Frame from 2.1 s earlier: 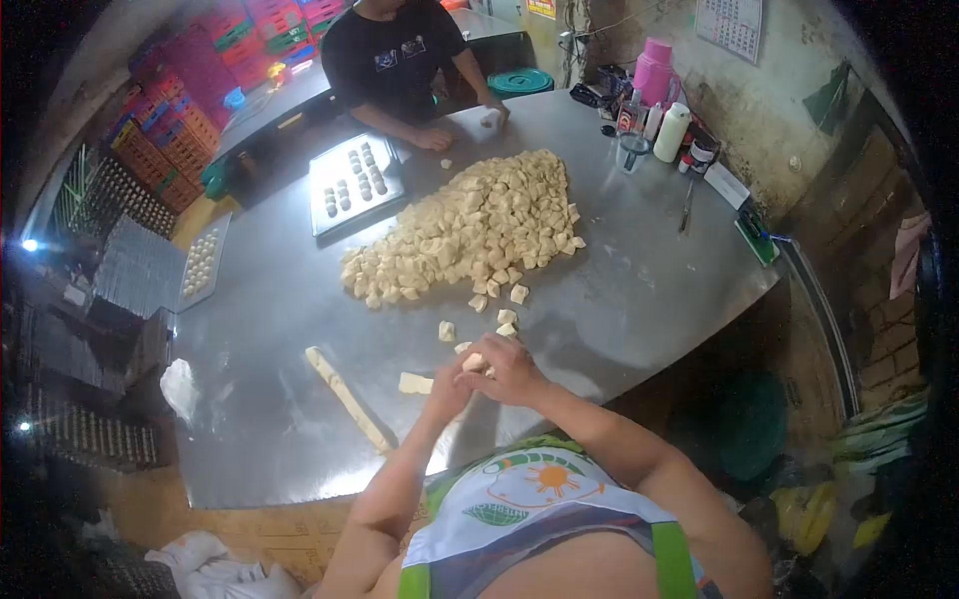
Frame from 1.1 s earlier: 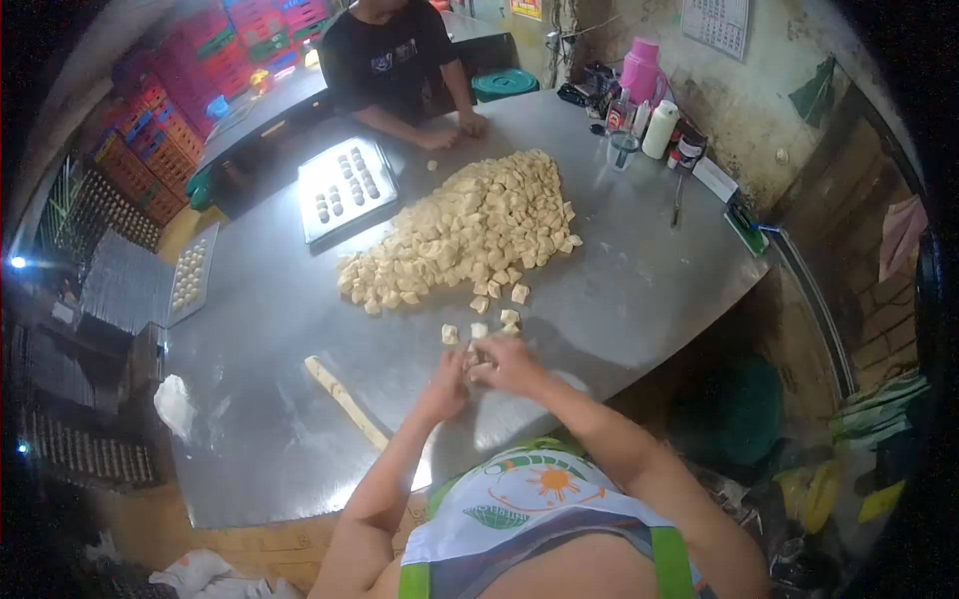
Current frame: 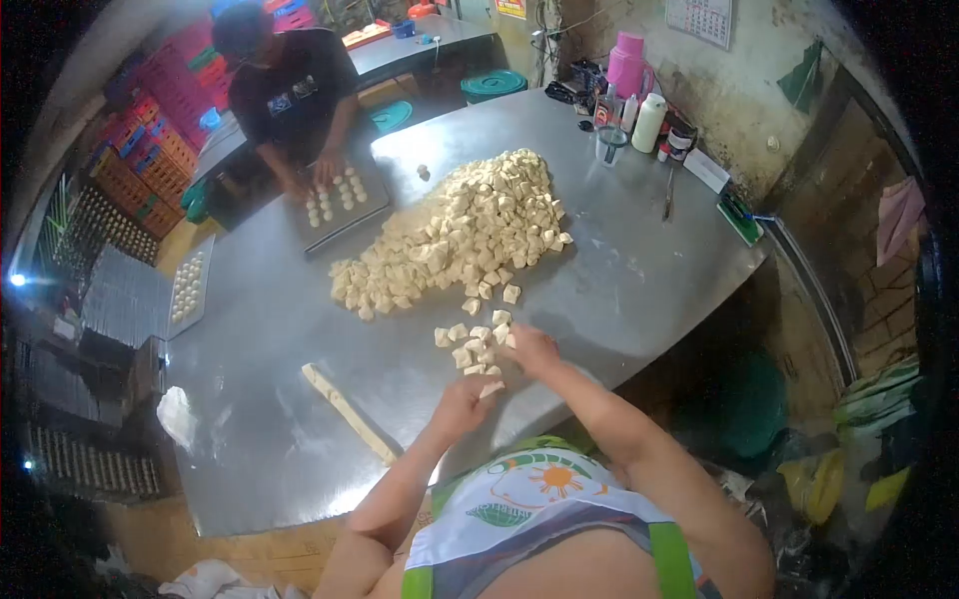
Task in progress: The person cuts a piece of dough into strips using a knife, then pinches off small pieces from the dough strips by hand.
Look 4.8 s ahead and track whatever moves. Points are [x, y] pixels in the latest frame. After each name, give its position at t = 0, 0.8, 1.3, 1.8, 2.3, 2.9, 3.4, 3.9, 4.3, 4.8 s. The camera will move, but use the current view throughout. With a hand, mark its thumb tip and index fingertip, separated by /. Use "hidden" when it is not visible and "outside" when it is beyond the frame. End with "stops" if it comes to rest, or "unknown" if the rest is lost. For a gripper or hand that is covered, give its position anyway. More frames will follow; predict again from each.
short dough strip: [489, 389] [475, 369] [486, 372] [456, 364] [495, 375] [494, 379] [488, 354] [481, 359] [474, 360] [479, 391]
left hand: [490, 397]/[499, 380] [483, 372]/[475, 342] [485, 374]/[490, 362] [419, 318]/[417, 302] [494, 375]/[496, 365] [500, 378]/[499, 374] [487, 364]/[491, 351] [482, 364]/[489, 338] [475, 376]/[483, 353] [470, 388]/[471, 385]
right hand: [497, 350]/[514, 337] [480, 366]/[482, 345] [500, 352]/[513, 317] [484, 402]/[472, 370] [488, 344]/[496, 322] [495, 347]/[509, 339] [483, 360]/[489, 345] [473, 369]/[477, 358] [491, 357]/[506, 330] [487, 357]/[498, 351]

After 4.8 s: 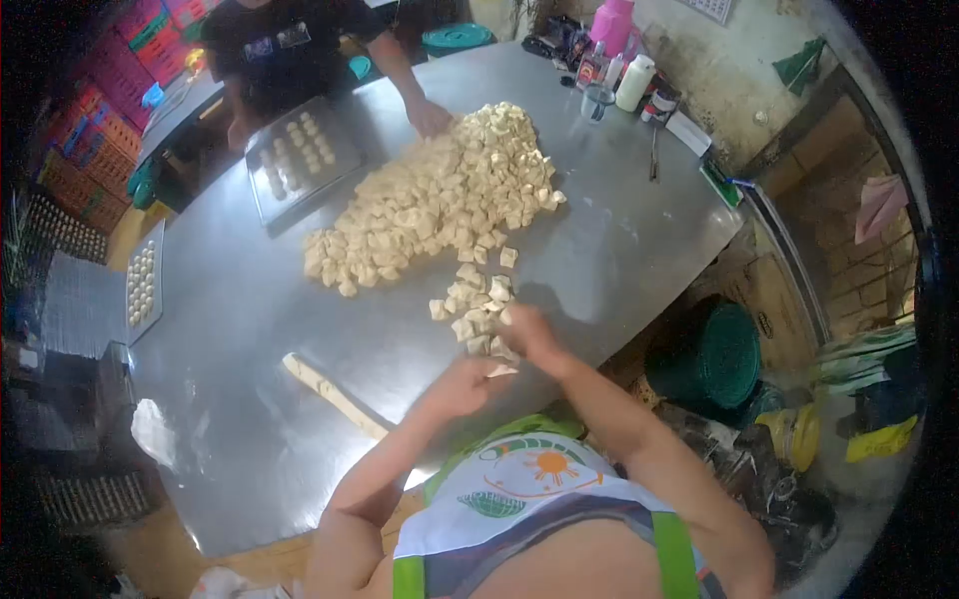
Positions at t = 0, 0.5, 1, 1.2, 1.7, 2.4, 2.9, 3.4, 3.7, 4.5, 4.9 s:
long dough strip: [336, 397] [336, 397] [336, 397] [336, 397] [336, 397] [518, 313] [506, 364] [494, 371] [475, 392] [467, 389] [450, 388]
handful of dough pieces: [475, 310] [483, 289] [559, 148] [565, 117] hidden hidden hidden hidden hidden hidden hidden
small dough piece: hidden [508, 332] [508, 332] [510, 336] [370, 295] hidden hidden hidden hidden hidden hidden
left hand: [491, 368]/[491, 364] [475, 320]/[457, 284] [558, 179]/[553, 134] [535, 298]/[532, 270] [395, 301]/[365, 287] [528, 328]/[501, 291] [544, 380]/[518, 359] [443, 399]/[424, 376] [549, 377]/[538, 344] [540, 352]/[535, 347] [512, 350]/[516, 316]
right hand: [493, 329]/[504, 320] [487, 308]/[496, 254] [555, 164]/[578, 139] [562, 153]/[594, 124] [497, 365]/[490, 347] [534, 297]/[528, 281] [569, 294]/[570, 284] [544, 328]/[554, 311] [516, 387]/[531, 376] [527, 344]/[529, 328] [516, 372]/[505, 347]

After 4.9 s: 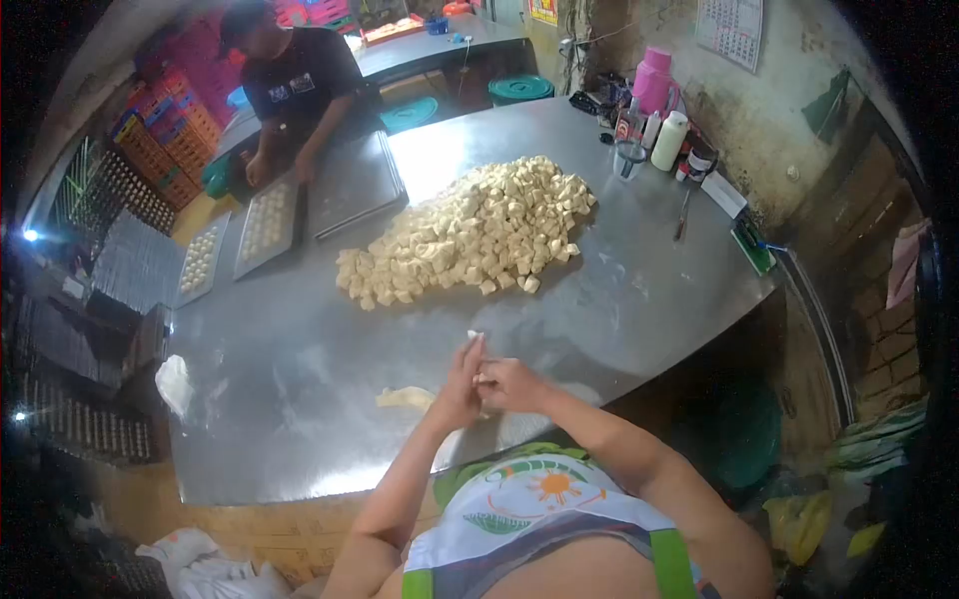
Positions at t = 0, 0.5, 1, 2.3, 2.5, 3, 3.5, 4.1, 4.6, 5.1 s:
long dough strip: [420, 398] [421, 401] [430, 400] [411, 396] [404, 394] [401, 395] [409, 399] [405, 402] [419, 400] [425, 388]
left hand: [478, 375]/[483, 344] [478, 390]/[482, 357] [500, 396]/[505, 379] [474, 378]/[479, 357] [458, 363]/[455, 334] [457, 380]/[457, 352] [473, 388]/[477, 373] [471, 392]/[477, 378] [482, 387]/[481, 377] [458, 380]/[464, 361]
right hand: [475, 395]/[472, 372] [496, 369]/[502, 346] [503, 355]/[511, 342] [479, 356]/[485, 335] [455, 376]/[456, 357] [457, 368]/[459, 353] [480, 348]/[489, 335] [474, 359]/[488, 342] [468, 369]/[476, 350] [456, 374]/[459, 363]

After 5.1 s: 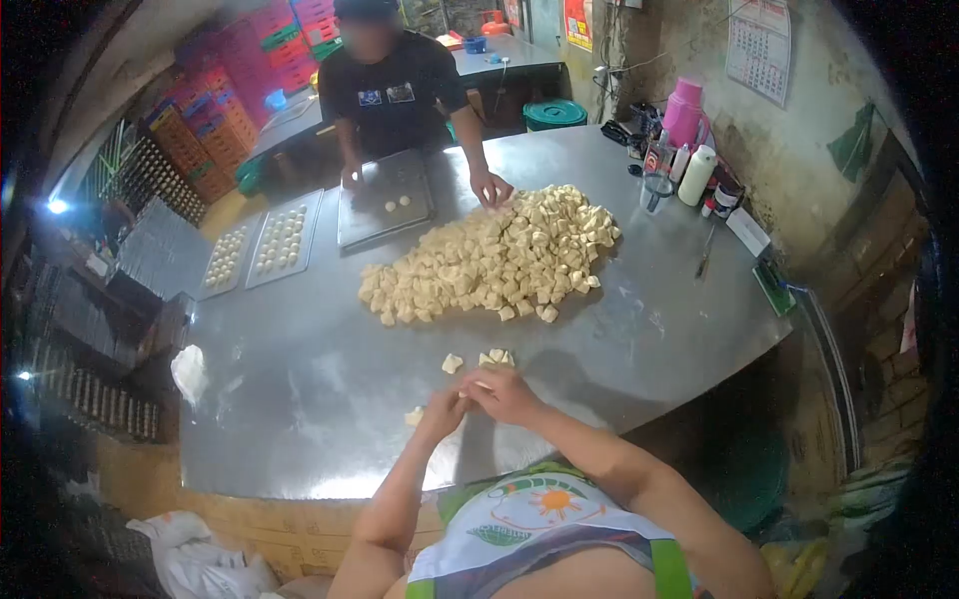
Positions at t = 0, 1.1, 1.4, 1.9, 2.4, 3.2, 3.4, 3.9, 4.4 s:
long dough strip: [435, 407] [472, 400] [476, 393] [464, 384] [473, 394] [473, 384] [501, 415] [491, 397] [488, 383]
left hand: [468, 403]/[476, 385] [474, 406]/[469, 358] [486, 401]/[490, 392] [469, 389]/[478, 370] [475, 398]/[469, 353] [483, 393]/[488, 379] [501, 418]/[507, 413] [498, 399]/[503, 388] [487, 392]/[496, 374]
right hand: [466, 397]/[469, 387] [474, 398]/[478, 367] [474, 382]/[485, 371] [461, 391]/[467, 379] [473, 402]/[474, 378] [467, 392]/[469, 376] [504, 373]/[516, 366] [493, 379]/[499, 371] [481, 395]/[486, 374]

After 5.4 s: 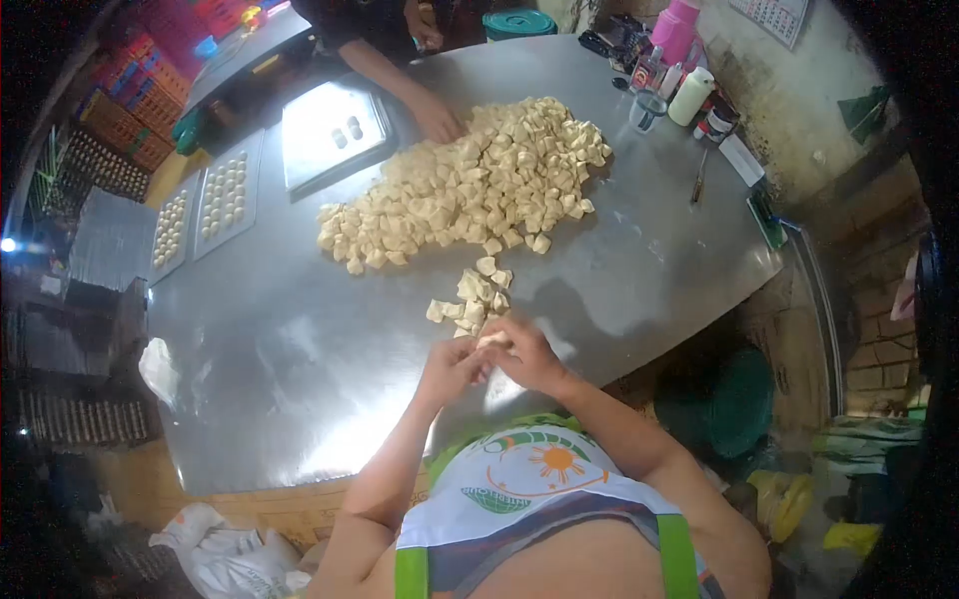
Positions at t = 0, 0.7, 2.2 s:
handful of dough pieces: [474, 298] [479, 275] hidden
left hand: [485, 353]/[491, 358] [481, 299]/[462, 268] [588, 576]/[578, 571]
right hand: [484, 346]/[492, 334] [483, 305]/[497, 257] [593, 454]/[504, 488]

